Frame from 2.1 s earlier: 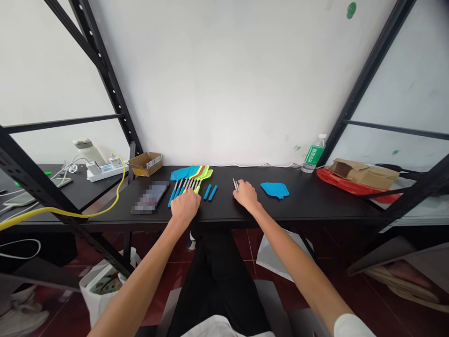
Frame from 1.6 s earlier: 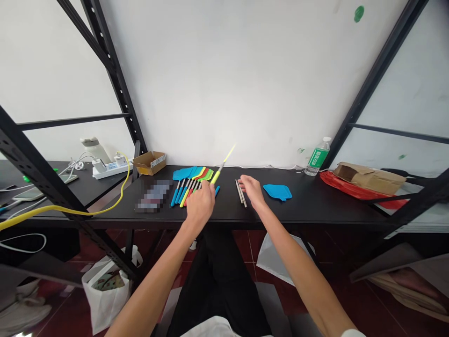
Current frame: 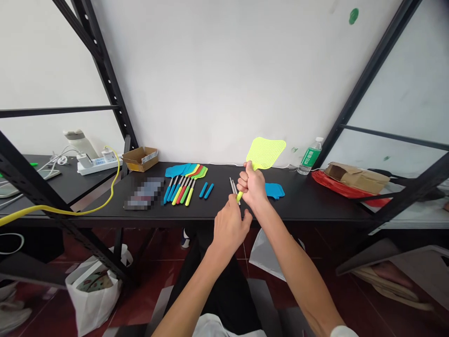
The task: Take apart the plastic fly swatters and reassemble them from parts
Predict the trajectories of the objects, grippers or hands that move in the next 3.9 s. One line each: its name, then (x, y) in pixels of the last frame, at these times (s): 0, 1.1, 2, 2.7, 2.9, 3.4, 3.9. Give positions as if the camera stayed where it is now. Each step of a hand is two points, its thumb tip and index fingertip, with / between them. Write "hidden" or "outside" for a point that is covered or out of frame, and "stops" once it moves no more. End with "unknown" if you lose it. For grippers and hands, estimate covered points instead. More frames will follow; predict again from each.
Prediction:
yellow fly swatter head: (265, 153) (286, 146) (291, 160) (261, 162) (241, 167) (207, 162) (210, 177)
yellow handle grip: (239, 197) (274, 261) (218, 186) (216, 192) stops
metal rod: (246, 181) (279, 222) (274, 210) (268, 216) (264, 226) (250, 225) (242, 194)
left hand: (243, 210)/(240, 207) (271, 262)/(264, 286) (215, 192)/(215, 190) (239, 188)/(240, 188) (253, 183)/(266, 189) (219, 174)/(223, 177) (218, 190)/(222, 194)
right hand: (248, 157)/(247, 168) (290, 176)/(281, 193) (280, 174)/(277, 175) (265, 177)/(265, 185) (254, 184)/(260, 196) (239, 186)/(237, 197) (238, 182)/(238, 175)

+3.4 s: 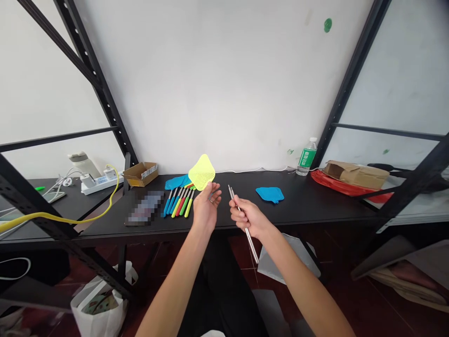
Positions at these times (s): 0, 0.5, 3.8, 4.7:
yellow fly swatter head: (202, 172) (208, 186) (269, 193) (269, 193)
metal rod: (227, 197) (227, 197) (227, 197) (212, 196)
metal rod: (234, 199) (234, 199) (235, 195) (217, 194)
metal rod: (247, 232) (241, 200) (243, 192) (224, 191)
left hand: (212, 183)/(218, 186) (213, 199)/(218, 202) unknown
right hand: (233, 194)/(232, 205) (236, 188)/(236, 181) (233, 204)/(233, 200) (215, 209)/(210, 204)

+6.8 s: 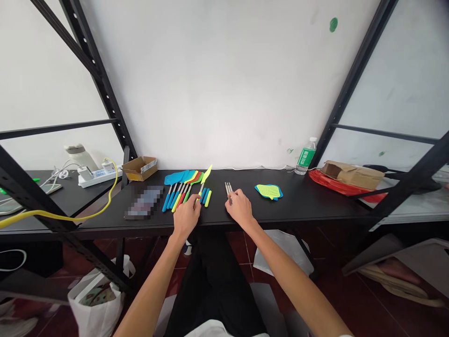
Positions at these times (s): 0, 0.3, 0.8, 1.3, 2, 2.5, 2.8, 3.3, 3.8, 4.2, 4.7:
yellow fly swatter head: (207, 173) (205, 168) (204, 168) (205, 168) (205, 168) (205, 168) (205, 170) (206, 169) (205, 168) (251, 168) (251, 157)
yellow handle grip: hidden hidden hidden hidden hidden hidden hidden hidden hidden (223, 201) (234, 199)
metal rod: (201, 192) (200, 191) (199, 192) (199, 191) (199, 192) (199, 192) (199, 193) (199, 193) (199, 192) (235, 188) (241, 181)
left hand: (198, 202)/(200, 199) (197, 202)/(200, 200) (197, 202)/(200, 200) (197, 203)/(199, 200) (197, 202)/(199, 200) (196, 203)/(199, 201) (197, 203)/(199, 201) (196, 203)/(199, 201) (196, 201)/(199, 199) (222, 206)/(220, 203) (228, 203)/(226, 224)
right hand: (231, 200)/(229, 199) (229, 200)/(229, 197) (231, 201)/(230, 197) (231, 200)/(231, 195) (227, 200)/(229, 195) (228, 201)/(229, 194) (229, 201)/(229, 195) (233, 200)/(231, 193) (231, 195)/(231, 190) (234, 171)/(235, 175) (246, 160)/(245, 164)

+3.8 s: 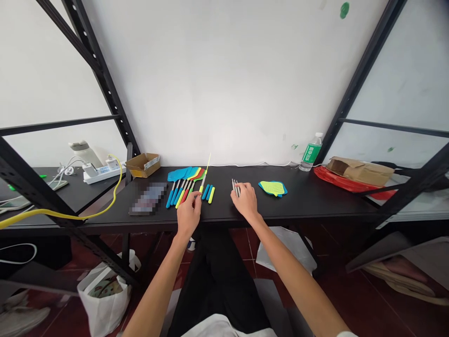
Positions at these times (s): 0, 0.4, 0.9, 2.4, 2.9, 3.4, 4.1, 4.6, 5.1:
yellow fly swatter head: (208, 164) (254, 164) (253, 153) (266, 165) (234, 171) (226, 171) (216, 176) (189, 178) (198, 184)
yellow handle grip: hidden (227, 198) (239, 195) (214, 193) stops
metal rod: (202, 188) (239, 184) (245, 177) (264, 207) (257, 221) (249, 229) (242, 228) (251, 211) (244, 193)
left hand: (200, 198)/(203, 196) (226, 202)/(224, 200) (232, 200)/(230, 221) (213, 198)/(213, 197) (240, 188)/(251, 192) (232, 187)/(239, 194) (226, 191)/(221, 206) (199, 190)/(197, 194) (203, 195)/(200, 201)
right hand: (234, 192)/(235, 187) (238, 167)/(239, 171) (250, 155)/(250, 160) (262, 179)/(259, 183) (243, 191)/(250, 202) (235, 193)/(238, 207) (225, 200)/(225, 213) (238, 185)/(236, 187) (241, 182)/(242, 174)

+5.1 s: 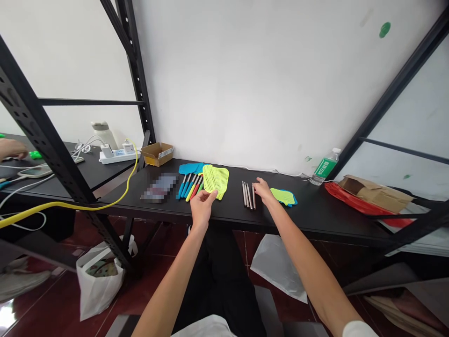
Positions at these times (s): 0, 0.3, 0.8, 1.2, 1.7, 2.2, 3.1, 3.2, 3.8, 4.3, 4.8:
yellow fly swatter head: (215, 180) (216, 181) (216, 181) (242, 183) (283, 189) (284, 196) (284, 195) (283, 193) (298, 197) stops
green fly swatter head: (213, 171) (213, 171) (213, 171) (213, 171) (213, 171) (213, 171) (213, 171) (213, 171) (228, 156) (289, 188) (300, 180)
green handle grip: (200, 191) (200, 191) (200, 191) (200, 191) (200, 191) (200, 191) (200, 191) (200, 191) (230, 199) (258, 206) (272, 210)
metal rod: (203, 181) (203, 181) (203, 181) (203, 181) (203, 181) (203, 181) (203, 181) (203, 181) (217, 171) (270, 198) (280, 196)
left hand: (217, 191)/(213, 196) (217, 192)/(213, 197) (217, 192)/(214, 197) (240, 198)/(237, 203) (207, 195)/(207, 193) (202, 196)/(200, 193) (204, 192)/(198, 195) (204, 190)/(198, 194) (220, 177)/(218, 184) (270, 209)/(258, 212) (274, 217)/(262, 235)
right hand: (252, 184)/(254, 177) (244, 188)/(247, 181) (242, 193)/(246, 184) (254, 187)/(251, 187) (292, 186)/(293, 187) (295, 195)/(295, 197) (294, 193)/(290, 194) (294, 192)/(289, 194) (280, 186)/(273, 187) (287, 181)/(287, 186) (295, 175)/(288, 186)

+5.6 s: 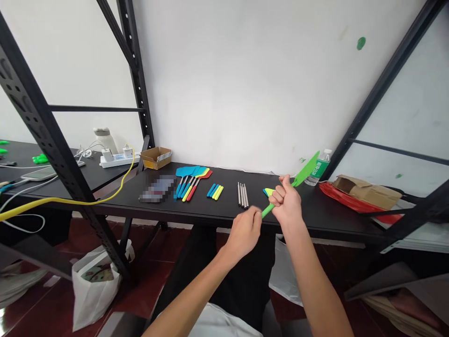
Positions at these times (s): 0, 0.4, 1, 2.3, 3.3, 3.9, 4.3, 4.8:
green fly swatter head: (307, 168) (301, 171) (291, 170) (289, 162) (284, 165) (253, 164) (235, 169) (240, 165)
green handle grip: (267, 211) (270, 208) (264, 215) (267, 234) (207, 184) (211, 186) (216, 189) (216, 189)
metal rod: (281, 196) (280, 196) (272, 199) (275, 206) (265, 205) (264, 216) (261, 225) (251, 218)
left hand: (265, 214)/(267, 219) (271, 217)/(271, 213) (281, 231)/(257, 222) (292, 251)/(263, 247) (205, 188)/(207, 182) (232, 185)/(235, 186) (249, 188)/(259, 192) (249, 182)/(245, 193)
right hand: (289, 170)/(282, 180) (282, 172)/(281, 187) (275, 174)/(271, 182) (279, 180)/(270, 186) (274, 180)/(274, 179) (263, 182)/(260, 189) (252, 189)/(257, 200) (249, 185)/(247, 196)

